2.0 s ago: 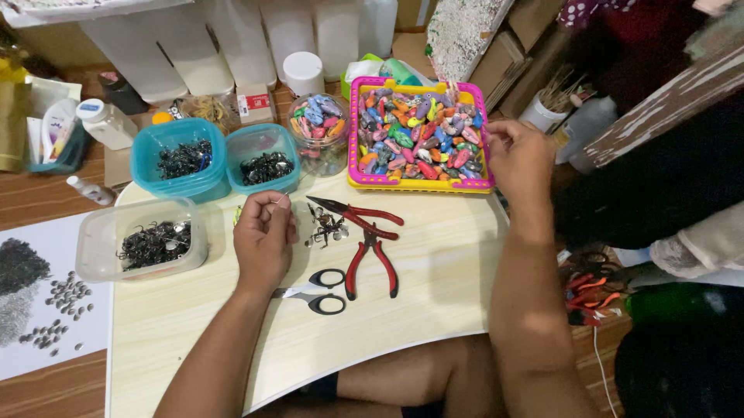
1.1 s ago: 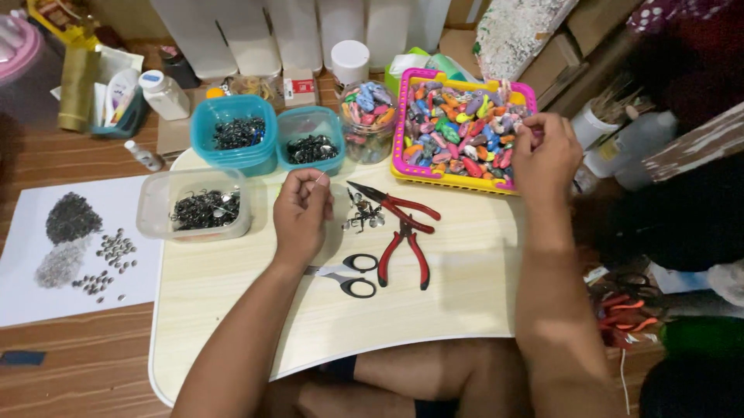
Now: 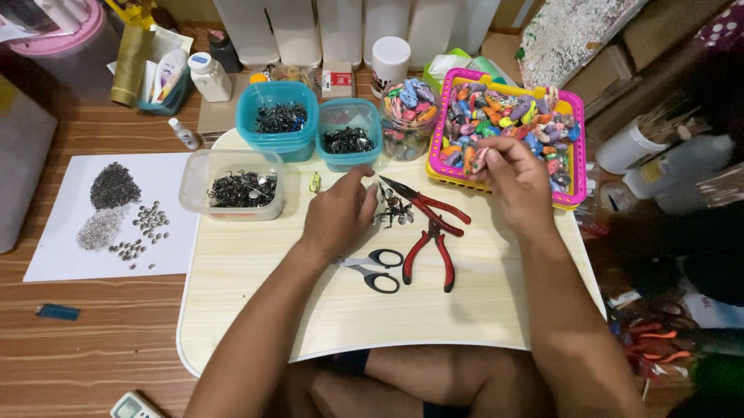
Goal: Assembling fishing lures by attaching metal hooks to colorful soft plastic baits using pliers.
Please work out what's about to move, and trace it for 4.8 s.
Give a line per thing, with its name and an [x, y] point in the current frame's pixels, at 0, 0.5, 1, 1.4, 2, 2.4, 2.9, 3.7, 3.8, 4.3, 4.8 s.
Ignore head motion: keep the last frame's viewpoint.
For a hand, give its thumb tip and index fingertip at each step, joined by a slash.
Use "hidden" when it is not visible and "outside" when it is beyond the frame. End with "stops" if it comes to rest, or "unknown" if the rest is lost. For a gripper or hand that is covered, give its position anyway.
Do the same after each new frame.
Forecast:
pink soft bait: [480, 159] [408, 199] [400, 188] [353, 162] [349, 168] [359, 165] [348, 167] [356, 170] [353, 169] [335, 159] hidden
orange soft bait: [468, 159] [398, 201] [410, 198] [445, 158] hidden hidden hidden hidden hidden hidden hidden
black-handled scissors: [364, 267] [364, 267] [364, 267] [364, 267] [364, 267] [365, 266] [423, 235] [415, 189] [410, 195] [381, 207] [379, 211]
left hand: [372, 188]/[370, 174] [415, 214]/[409, 184] [398, 194]/[400, 188] [355, 169]/[353, 159] [364, 172]/[354, 156] [372, 176]/[348, 143] [363, 174]/[345, 139] [367, 179]/[353, 154] [353, 168]/[345, 165] [322, 154]/[332, 134] [326, 155]/[332, 139]
right hand: [492, 154]/[482, 142] [421, 195]/[413, 184] [407, 206]/[410, 192] [444, 167]/[443, 166] [387, 247]/[392, 234] [382, 276]/[386, 260] [451, 256]/[450, 236] [412, 215]/[414, 228] [409, 221]/[412, 232] [388, 238]/[392, 253] [387, 240]/[391, 253]

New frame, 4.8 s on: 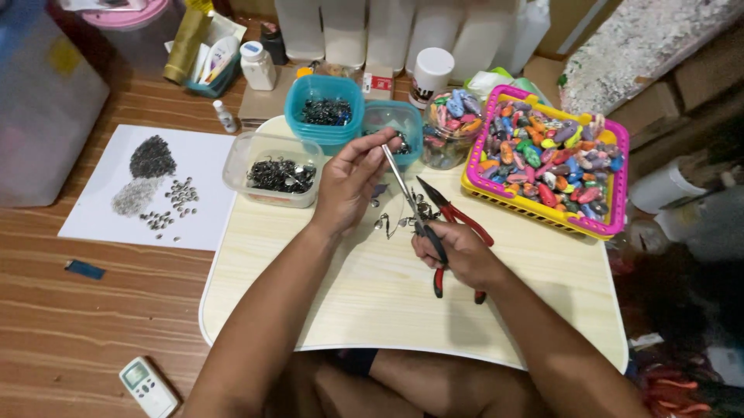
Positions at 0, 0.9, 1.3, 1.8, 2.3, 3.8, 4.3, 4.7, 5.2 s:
pink soft bait: hidden hidden [387, 166] [397, 178] [398, 165] [397, 144] [397, 149] stops
left hand: [376, 149]/[382, 134] [381, 152]/[381, 136] [380, 160]/[382, 146] [390, 171]/[395, 161] [392, 151]/[392, 140] [385, 146]/[395, 126] [387, 148]/[396, 129] stops
right hand: [420, 240]/[421, 254] [422, 239]/[420, 251] [427, 237]/[424, 250] [424, 237]/[422, 249] [417, 232]/[414, 245] [428, 249]/[433, 264] stops

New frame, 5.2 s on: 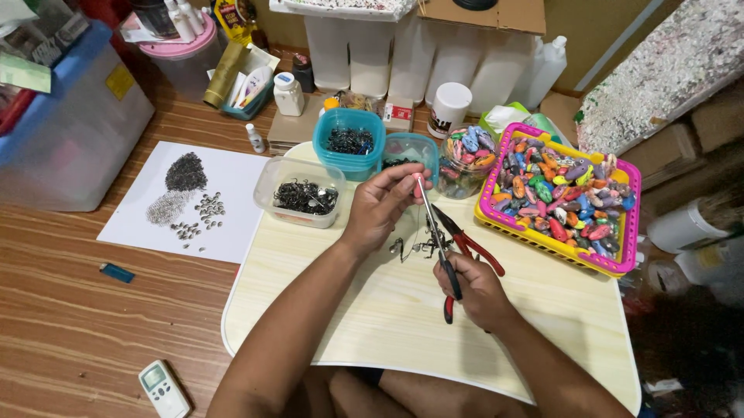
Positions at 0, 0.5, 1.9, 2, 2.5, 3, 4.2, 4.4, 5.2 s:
black-handled scissors: [438, 243] [440, 242] [444, 242] [444, 243] [446, 244] [457, 233] stops
left hand: [408, 177]/[418, 162] [409, 176]/[416, 162] [403, 174]/[412, 155] [405, 174]/[413, 157] [406, 174]/[416, 162] [414, 181]/[419, 167] [427, 209]/[426, 196] stops
right hand: [443, 271]/[449, 290] [443, 274]/[448, 290] [454, 274]/[450, 290] [455, 274]/[450, 288] [456, 273]/[450, 287] [453, 269]/[474, 267] [452, 266]/[484, 258] [450, 266]/[480, 259] [450, 273]/[473, 267]

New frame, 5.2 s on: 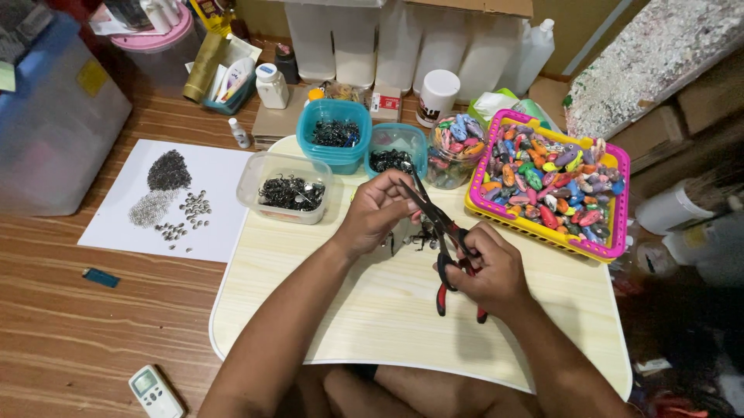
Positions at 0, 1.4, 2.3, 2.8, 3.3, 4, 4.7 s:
pink soft bait: hidden [418, 209] [417, 185] [420, 188] [416, 188] hidden hidden
black-handled scissors: [441, 223] [435, 216] [459, 214] [454, 233] [462, 229] [465, 237] [471, 233]
metal hook with wire and spinner: [389, 243] [389, 243] [389, 243] [389, 243] [389, 243] [400, 234] [413, 224]
left hand: [413, 202]/[412, 189] [415, 198]/[411, 189] [423, 191]/[414, 169] [427, 194]/[422, 174] [429, 196]/[422, 176] [396, 232]/[386, 222] [407, 217]/[409, 207]
right hand: [439, 266]/[462, 259] [434, 264]/[455, 265] [460, 246]/[479, 252] [460, 263]/[486, 267] [470, 263]/[496, 272] [475, 264]/[495, 267] [479, 264]/[492, 264]

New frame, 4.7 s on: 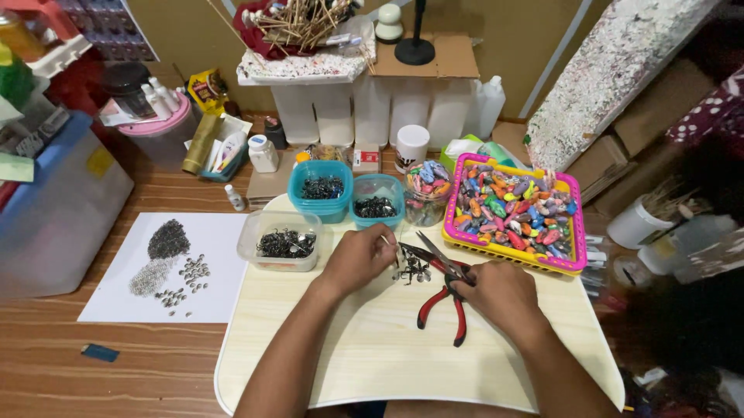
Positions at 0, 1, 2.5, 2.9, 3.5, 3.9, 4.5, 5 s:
pink soft bait: hidden hidden hidden hidden [394, 241] [405, 233] [404, 229] [409, 227]
black-handled scissors: [448, 264] hidden [429, 240] stops
metal hook with wire and spinner: [394, 258] [407, 251] [465, 234] [461, 237] [455, 241] hidden hidden hidden
left hand: [389, 252]/[390, 244] [405, 240]/[403, 234] [402, 237]/[408, 224] [437, 285]/[443, 274] [397, 244]/[406, 232] [416, 241]/[409, 224] [403, 229]/[406, 221] [406, 232]/[404, 217]
right hand: [457, 289]/[470, 288] [413, 260]/[412, 249] [484, 228]/[482, 228] [493, 220]/[488, 220] [455, 235]/[453, 233] [434, 247]/[430, 240] [434, 245]/[430, 237] [439, 242]/[436, 235]

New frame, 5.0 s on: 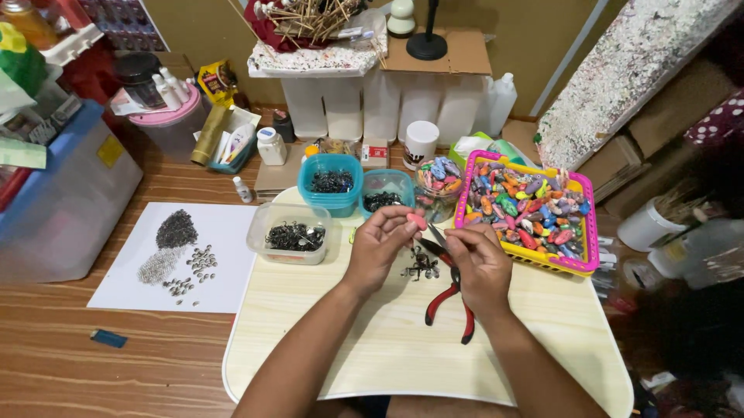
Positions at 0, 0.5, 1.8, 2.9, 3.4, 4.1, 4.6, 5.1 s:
pink soft bait: [416, 219] [413, 221] [421, 232] [424, 233] [425, 234] [427, 238] stops
left hand: [412, 225]/[410, 209] [400, 218]/[408, 204] [408, 226]/[420, 214] [411, 227]/[423, 216] [411, 227]/[423, 217] [413, 230]/[424, 222] stops
right hand: [448, 237]/[444, 229] [442, 244]/[441, 233] [429, 252]/[431, 241] [429, 250]/[432, 240] [433, 251]/[433, 243] [435, 252]/[434, 247] stops

